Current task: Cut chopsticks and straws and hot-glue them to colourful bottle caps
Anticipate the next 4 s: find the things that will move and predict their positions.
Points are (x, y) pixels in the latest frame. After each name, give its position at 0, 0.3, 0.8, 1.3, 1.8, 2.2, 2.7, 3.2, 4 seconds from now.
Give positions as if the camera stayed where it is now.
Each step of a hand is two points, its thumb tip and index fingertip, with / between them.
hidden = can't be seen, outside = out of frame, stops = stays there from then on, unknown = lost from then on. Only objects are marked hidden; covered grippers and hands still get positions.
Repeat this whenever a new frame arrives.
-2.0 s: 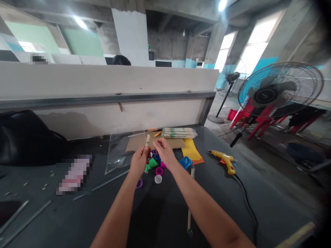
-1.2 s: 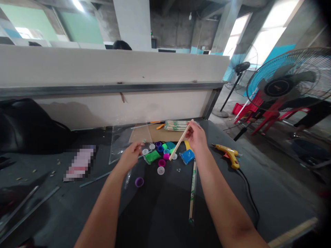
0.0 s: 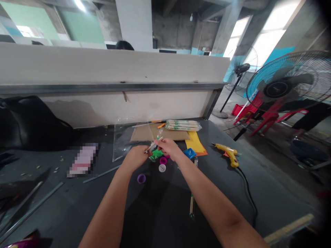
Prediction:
pair of wooden chopsticks: (152, 146) (155, 143) (141, 144) (138, 146) (152, 155) (153, 160) (138, 158) (137, 157) (146, 144)
clear green-printed chopstick wrapper: (157, 140) (159, 143) (155, 144) (150, 127) (147, 127) stops
left hand: (151, 153)/(149, 156) (154, 151)/(152, 153) (153, 145)/(147, 147) (142, 138)/(144, 140) (160, 151)/(159, 157) (161, 153)/(161, 157) (148, 148)/(148, 154) (147, 147)/(147, 152) (151, 132)/(151, 135)
right hand: (154, 141)/(157, 147) (161, 135)/(161, 138) (153, 146)/(153, 143) (154, 125)/(158, 124) (161, 140)/(160, 141) (159, 145)/(158, 146) (160, 130)/(157, 127) (166, 127)/(162, 124) (167, 138)/(165, 136)

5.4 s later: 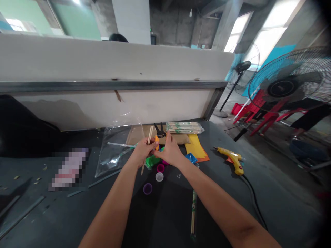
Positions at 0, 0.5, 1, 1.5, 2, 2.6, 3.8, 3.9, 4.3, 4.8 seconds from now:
pair of wooden chopsticks: (147, 149) (144, 148) (143, 151) (145, 148) (143, 152) (144, 158) (151, 160) (151, 160) (150, 154) (152, 154)
orange-handled wire cutters: (160, 136) (154, 139) (156, 132) (158, 119) (157, 111) (158, 112) (169, 119) (168, 120) (168, 122) (168, 131)
left hand: (162, 144)/(156, 144) (148, 134)/(151, 139) (149, 138)/(152, 142) (150, 136)/(156, 141) (152, 144)/(155, 150) (154, 146)/(159, 152) (158, 159)/(162, 158) (158, 160)/(161, 159) (158, 149)/(160, 153) (154, 154)/(154, 161)
right hand: (155, 152)/(167, 131) (156, 149)/(156, 134) (158, 144)/(156, 140) (160, 141)/(157, 136) (159, 136)/(160, 132) (159, 135)/(160, 131) (165, 132)/(168, 127) (165, 132)/(168, 127) (165, 132)/(169, 127) (165, 138)/(168, 133)

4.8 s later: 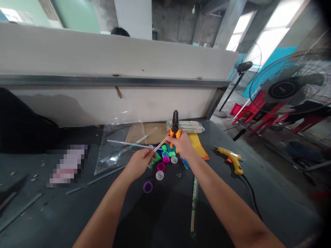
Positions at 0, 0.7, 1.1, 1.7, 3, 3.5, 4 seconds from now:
pair of wooden chopsticks: (153, 152) (138, 144) (141, 145) (141, 147) (141, 148) stops
orange-handled wire cutters: (175, 130) (157, 151) (156, 154) (155, 155) (155, 157) (154, 159) (154, 159)
left hand: (155, 152)/(155, 160) (141, 145)/(139, 153) (143, 148)/(142, 155) (143, 148)/(142, 155) (144, 149)/(142, 157) stops
right hand: (167, 137)/(170, 132) (154, 159)/(157, 155) (153, 159)/(156, 154) (151, 161)/(155, 158) (152, 163)/(152, 159) (153, 164)/(152, 160) (154, 172)/(152, 165)

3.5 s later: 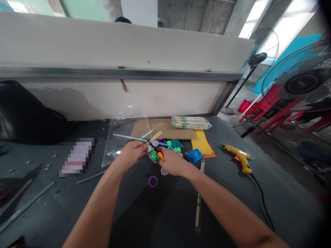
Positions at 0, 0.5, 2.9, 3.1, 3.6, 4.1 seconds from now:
right hand: (158, 159)/(157, 154) (160, 167)/(157, 160) (158, 168)/(157, 160) (159, 168)/(158, 161) (160, 170)/(159, 161) (162, 170)/(159, 162)

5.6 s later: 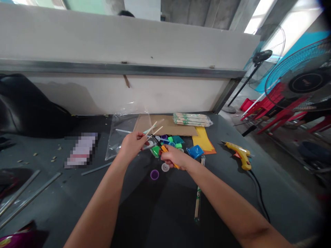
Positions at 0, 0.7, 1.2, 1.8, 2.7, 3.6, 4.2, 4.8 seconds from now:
pair of wooden chopsticks: (145, 135) (147, 137) (150, 135) (150, 136) stops
left hand: (148, 138)/(146, 140) (149, 139)/(147, 140) (150, 136)/(149, 143) (152, 136)/(150, 143) (153, 140)/(151, 146) (155, 140)/(154, 145) (153, 140)/(151, 147) (155, 139)/(153, 145)

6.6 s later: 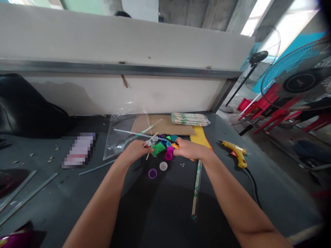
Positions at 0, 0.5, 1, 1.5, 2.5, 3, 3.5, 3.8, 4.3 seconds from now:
orange-handled wire cutters: (174, 145) (170, 144) (166, 146) (164, 145) stops
short cut chopstick piece: (148, 156) (141, 161) stops
left hand: (153, 148)/(147, 152) (152, 139)/(154, 143) (153, 141)/(154, 145) (153, 139)/(153, 147) stops
right hand: (173, 153)/(176, 148) (169, 155)/(169, 150) (165, 157)/(166, 152) (161, 157)/(165, 152) (159, 158)/(163, 154) (159, 158)/(160, 152) stops

